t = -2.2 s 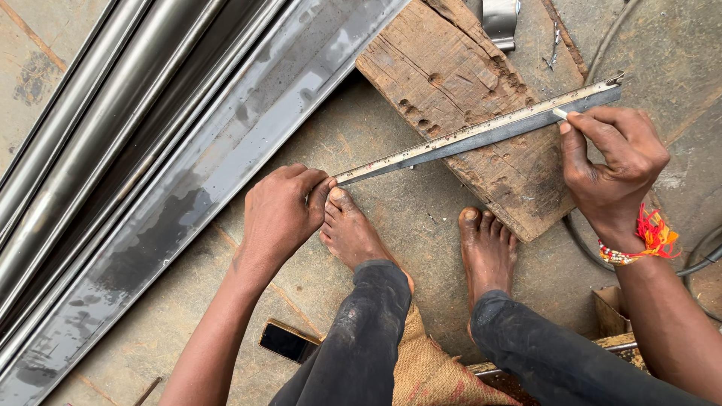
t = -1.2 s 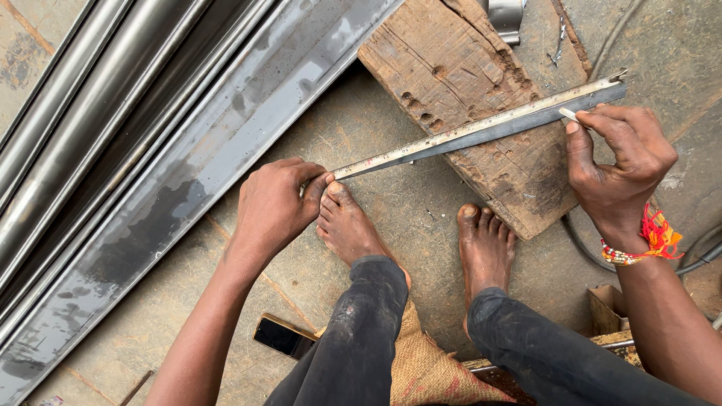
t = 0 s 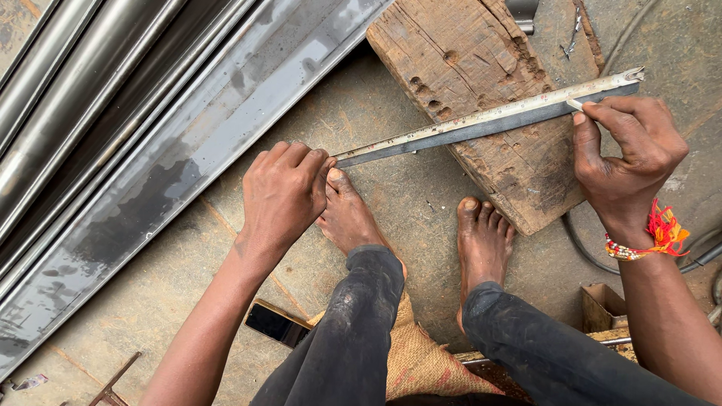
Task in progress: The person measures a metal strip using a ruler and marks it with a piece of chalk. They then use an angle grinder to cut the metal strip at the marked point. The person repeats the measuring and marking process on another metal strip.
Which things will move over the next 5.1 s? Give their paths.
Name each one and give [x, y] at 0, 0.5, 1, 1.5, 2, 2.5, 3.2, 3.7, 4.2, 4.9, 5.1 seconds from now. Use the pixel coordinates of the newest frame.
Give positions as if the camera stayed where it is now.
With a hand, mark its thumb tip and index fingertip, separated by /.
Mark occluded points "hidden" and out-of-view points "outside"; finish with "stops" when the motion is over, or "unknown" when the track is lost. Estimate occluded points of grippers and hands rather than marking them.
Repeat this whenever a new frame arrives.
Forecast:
grey flat metal strip: [492, 127] [492, 127] [492, 127] [492, 127] [492, 127] [492, 127] [492, 127] [492, 127] [492, 127] [489, 151] [479, 176]
cream tape measure: [478, 117] [478, 116] [475, 114] [476, 114] [482, 108] [484, 106] [439, 84] [439, 93] [435, 85] [429, 74] [429, 74]
white chalk stick: [574, 105] [566, 102] [559, 100] [554, 102] [563, 99] [569, 107] [574, 93] [571, 91] [544, 92] [541, 116] [512, 137]
left hand: [331, 162]/[323, 162] [325, 164]/[318, 161] [323, 160]/[316, 156] [319, 159]/[314, 156] [326, 155]/[318, 153] [328, 151]/[321, 150] [380, 123]/[360, 93] [424, 112]/[406, 76] unknown
right hand: [592, 128]/[588, 115] [583, 126]/[580, 115] [583, 126]/[573, 113] [579, 125]/[566, 111] [587, 125]/[576, 110] [589, 128]/[583, 118] [590, 124]/[586, 111] [579, 121]/[575, 109] [566, 113]/[560, 102] [557, 131]/[553, 122] [525, 141]/[525, 139]

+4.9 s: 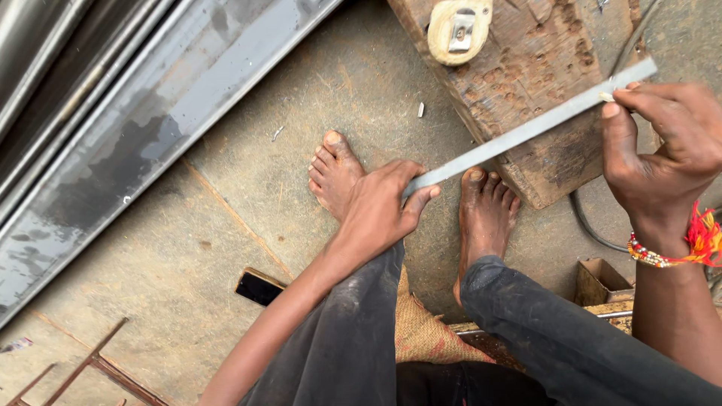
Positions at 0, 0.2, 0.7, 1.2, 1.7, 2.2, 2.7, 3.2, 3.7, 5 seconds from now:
grey flat metal strip: [526, 132] [507, 161] [489, 162] [490, 160] [491, 159] [490, 159] [497, 155] [497, 154] [502, 153] [485, 9]
white chalk stick: [607, 97] [568, 119] [527, 139] [518, 139] [517, 140] [536, 154] [507, 138] [497, 141] [501, 143] hidden
left hand: [435, 190]/[421, 181] [430, 215]/[412, 212] [409, 210]/[397, 220] [397, 211]/[389, 219] [392, 211]/[385, 220] [393, 210]/[384, 220] [391, 208]/[382, 218] [387, 207]/[379, 217] [386, 208]/[380, 216] [304, 297]/[306, 287]
right hand: [624, 116]/[621, 105] [582, 126]/[582, 123] [537, 154]/[533, 149] [528, 161]/[518, 152] [524, 161]/[516, 156] [528, 168]/[527, 162] [510, 159]/[506, 150] [493, 160]/[490, 155] [502, 163]/[495, 156] [330, 305]/[325, 288]

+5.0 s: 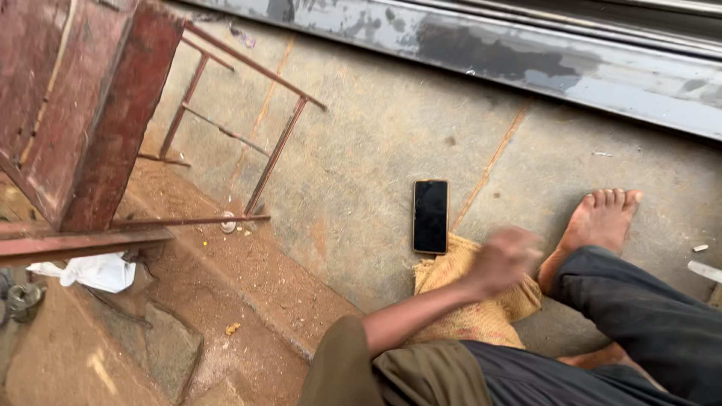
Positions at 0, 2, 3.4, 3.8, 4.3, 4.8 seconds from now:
grey flat metal strip: [706, 271] [706, 271] [706, 271] [706, 271] [706, 271] outside
left hand: [528, 248]/[535, 246] outside outside outside outside outside
right hand: [644, 270]/[675, 258] outside outside outside outside outside

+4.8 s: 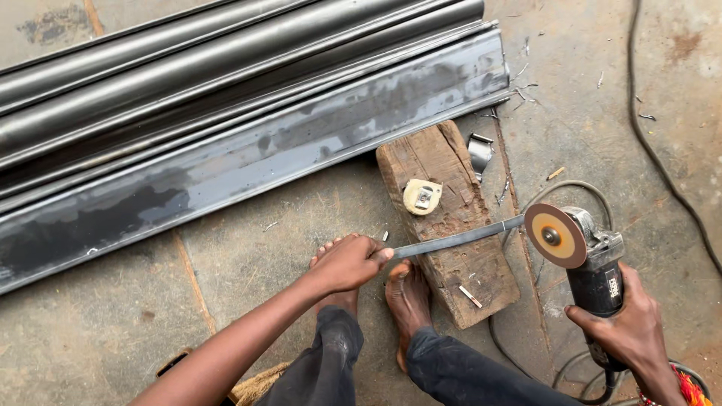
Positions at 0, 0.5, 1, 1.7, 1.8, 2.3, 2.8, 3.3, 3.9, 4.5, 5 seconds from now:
grey flat metal strip: [463, 238] [462, 237] [456, 240] [454, 239] [456, 238] [456, 238] [454, 237] [451, 237] [450, 237] [448, 235] [444, 236]
left hand: [392, 254]/[375, 269] [390, 259]/[373, 269] [402, 270]/[381, 264] [403, 269]/[381, 266] [403, 269]/[382, 266] [405, 268]/[382, 264] [401, 270]/[384, 266] [396, 268]/[379, 265] [392, 267]/[378, 263] [380, 271]/[371, 265] [376, 267]/[368, 262]
right hand: [571, 309]/[607, 267] [564, 303]/[594, 281] [566, 310]/[599, 272] [565, 311]/[604, 273] [564, 310]/[606, 272] [566, 313]/[608, 273] [567, 313]/[604, 276] [568, 312]/[608, 271] [567, 312]/[610, 271] [573, 311]/[620, 266] [573, 307]/[617, 264]

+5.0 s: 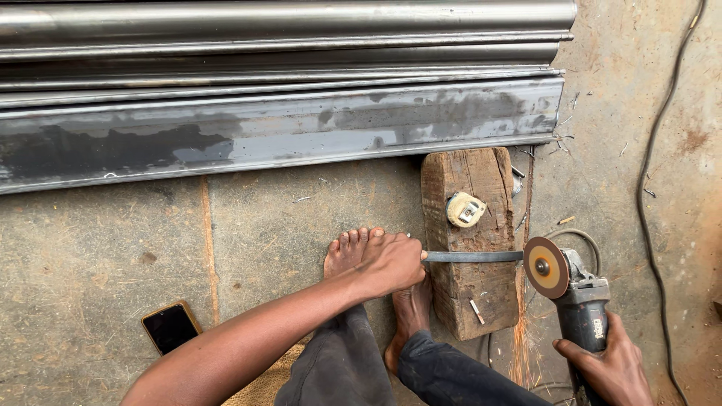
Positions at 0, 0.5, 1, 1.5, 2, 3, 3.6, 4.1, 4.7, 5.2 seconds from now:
corded angle grinder: [580, 317] [580, 312] [580, 324] [576, 330] [572, 330] [572, 328] [567, 327] [572, 325] [567, 326] [574, 319]
right hand: [562, 346]/[604, 316] [562, 335]/[605, 312] [562, 354]/[609, 325] [558, 361]/[601, 332] [553, 360]/[592, 334] [551, 358]/[584, 332] [548, 356]/[578, 336] [552, 354]/[582, 331] [549, 355]/[583, 328] [555, 349]/[588, 325]

